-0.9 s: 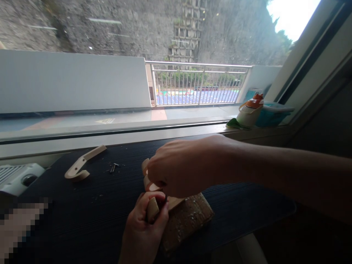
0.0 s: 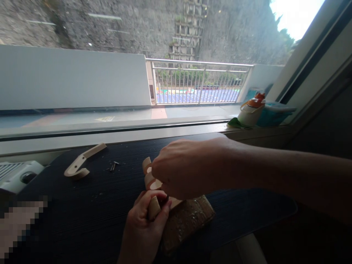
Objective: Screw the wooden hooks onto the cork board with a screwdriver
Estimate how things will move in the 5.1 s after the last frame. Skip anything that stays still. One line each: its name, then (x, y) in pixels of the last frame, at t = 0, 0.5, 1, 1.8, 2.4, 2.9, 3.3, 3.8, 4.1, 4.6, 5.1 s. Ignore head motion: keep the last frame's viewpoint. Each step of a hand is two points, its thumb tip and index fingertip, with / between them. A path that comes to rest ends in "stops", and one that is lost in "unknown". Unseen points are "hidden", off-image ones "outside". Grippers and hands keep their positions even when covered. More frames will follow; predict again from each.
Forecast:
left hand: (168, 201)/(166, 200) (167, 202)/(166, 203) (167, 204)/(166, 203) (166, 203)/(165, 202) (163, 208)/(163, 209) (167, 204)/(166, 201) (167, 203)/(165, 202) (163, 207)/(161, 209) (166, 205)/(164, 203) (168, 203)/(164, 211) (167, 205)/(165, 201)
right hand: (173, 186)/(180, 188) (168, 187)/(171, 191) (179, 192)/(183, 194) (176, 190)/(184, 191) (173, 225)/(180, 211) (175, 193)/(178, 195) (172, 190)/(177, 191) (168, 195)/(175, 203) (163, 190)/(172, 194) (177, 193)/(183, 201) (177, 190)/(180, 192)

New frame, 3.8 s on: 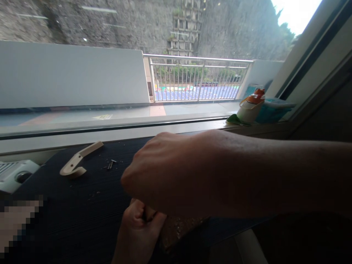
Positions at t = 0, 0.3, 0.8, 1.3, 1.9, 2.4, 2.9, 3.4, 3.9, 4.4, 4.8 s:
small black-handled screwdriver: hidden hidden hidden (163, 186) hidden hidden hidden (166, 186) (160, 178) (161, 183) (162, 187)
left hand: (160, 205)/(158, 207) (163, 203)/(162, 201) (165, 201)/(161, 209) (164, 203)/(163, 199) (163, 202)/(162, 204) (165, 209)/(161, 202) (164, 209)/(160, 198) (165, 198)/(161, 193) (164, 200)/(160, 197) stops
right hand: (164, 194)/(170, 202) (159, 189)/(168, 193) (173, 192)/(179, 200) (173, 188)/(176, 190) (166, 192)/(164, 189) (163, 191)/(170, 193) (169, 194)/(177, 195) (175, 191)/(178, 189) (164, 185)/(177, 183) (164, 188)/(170, 190) (171, 187)/(171, 189)

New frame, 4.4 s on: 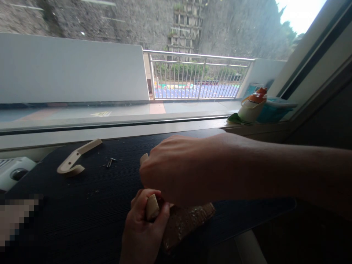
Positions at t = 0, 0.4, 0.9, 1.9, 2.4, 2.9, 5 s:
small black-handled screwdriver: (166, 185) (167, 189) hidden hidden (167, 192) hidden hidden
left hand: (167, 200)/(162, 200) (166, 200)/(164, 201) (166, 201)/(163, 201) (166, 208)/(158, 214) (166, 202)/(164, 202) (164, 202)/(161, 201) (164, 205)/(161, 204)
right hand: (169, 190)/(176, 193) (177, 190)/(177, 191) (167, 192)/(171, 192) (174, 219)/(184, 219) (171, 195)/(175, 193) unknown

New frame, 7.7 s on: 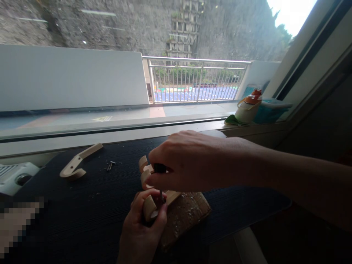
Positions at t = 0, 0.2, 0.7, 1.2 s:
small black-handled screwdriver: (161, 174) (161, 172) (155, 180) hidden
right hand: (154, 176)/(174, 179) (153, 175)/(174, 177) (152, 189)/(167, 187) (164, 187)/(178, 188)

